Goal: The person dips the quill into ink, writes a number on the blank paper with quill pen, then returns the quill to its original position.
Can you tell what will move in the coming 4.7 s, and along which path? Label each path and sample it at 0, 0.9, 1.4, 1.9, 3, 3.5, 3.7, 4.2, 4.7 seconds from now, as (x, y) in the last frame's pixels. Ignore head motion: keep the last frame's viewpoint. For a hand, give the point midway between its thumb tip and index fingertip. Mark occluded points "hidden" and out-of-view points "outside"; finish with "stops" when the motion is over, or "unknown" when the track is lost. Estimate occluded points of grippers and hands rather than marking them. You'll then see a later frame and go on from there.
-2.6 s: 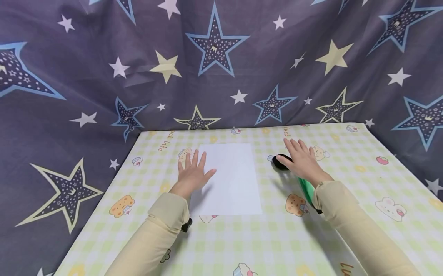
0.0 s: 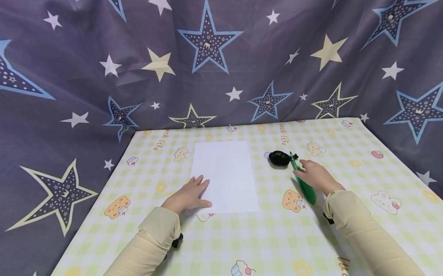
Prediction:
white sheet of paper: (223, 175) (225, 175) (227, 175) (230, 175) hidden hidden (239, 178) stops
green feather quill pen: (302, 181) (302, 181) (302, 181) (302, 181) (302, 181) (300, 179) (300, 179) (301, 173) (298, 164)
right hand: (290, 165) (290, 170) (290, 171) (290, 172) (289, 174) (289, 173) (289, 173) (289, 163) (291, 149)

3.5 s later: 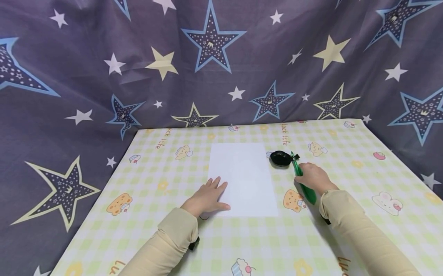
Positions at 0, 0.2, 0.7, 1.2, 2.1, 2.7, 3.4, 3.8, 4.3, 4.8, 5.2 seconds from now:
green feather quill pen: (302, 179) (302, 179) (302, 173) (300, 163) (328, 138) (328, 145) (316, 144) (311, 143) (307, 143) (309, 141) (302, 134)
right hand: (291, 173) (291, 174) (291, 163) (293, 149) (300, 143) (299, 146) (292, 152) (287, 154) (287, 156) (288, 153) (280, 145)

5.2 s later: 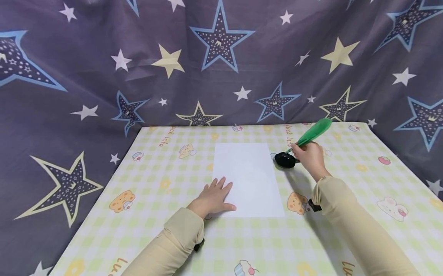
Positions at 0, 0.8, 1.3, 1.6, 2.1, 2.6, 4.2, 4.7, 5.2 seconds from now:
green feather quill pen: (309, 136) (277, 132) (268, 135) (268, 138) (265, 139) (263, 140) (260, 141) stops
right hand: (286, 146) (257, 144) (250, 148) (250, 150) (248, 151) stops

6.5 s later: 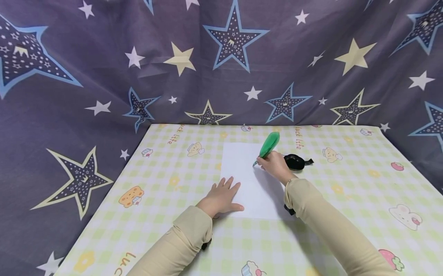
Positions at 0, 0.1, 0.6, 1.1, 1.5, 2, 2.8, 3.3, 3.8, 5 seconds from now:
green feather quill pen: (267, 148) (267, 148) (266, 150) (267, 152) (267, 154) (268, 156) (269, 159) (271, 162) (272, 164) (278, 168)
right hand: (252, 160) (252, 161) (252, 163) (252, 165) (252, 167) (253, 170) (253, 175) (254, 177) (256, 179) (262, 183)

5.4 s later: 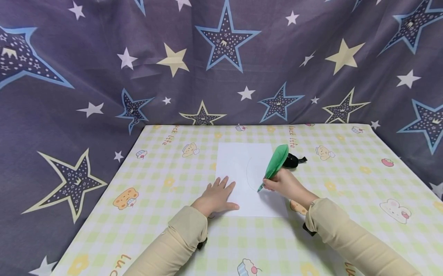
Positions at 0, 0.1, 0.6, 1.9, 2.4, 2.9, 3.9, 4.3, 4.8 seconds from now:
green feather quill pen: (274, 166) (276, 166) (280, 165) (285, 164) (285, 163) (286, 162) (287, 159) (286, 158) (284, 155)
right hand: (259, 183) (260, 183) (264, 183) (269, 181) (269, 180) (271, 178) (270, 175) (271, 173) (269, 170)

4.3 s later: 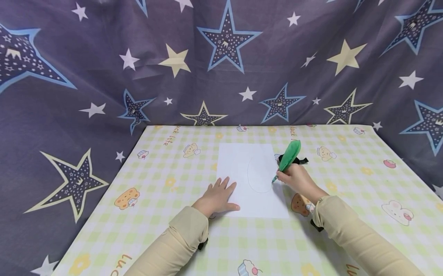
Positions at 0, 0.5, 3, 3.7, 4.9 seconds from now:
green feather quill pen: (287, 159) (286, 156) (278, 152) (276, 151) (274, 151)
right hand: (272, 174) (270, 171) (266, 166) stops

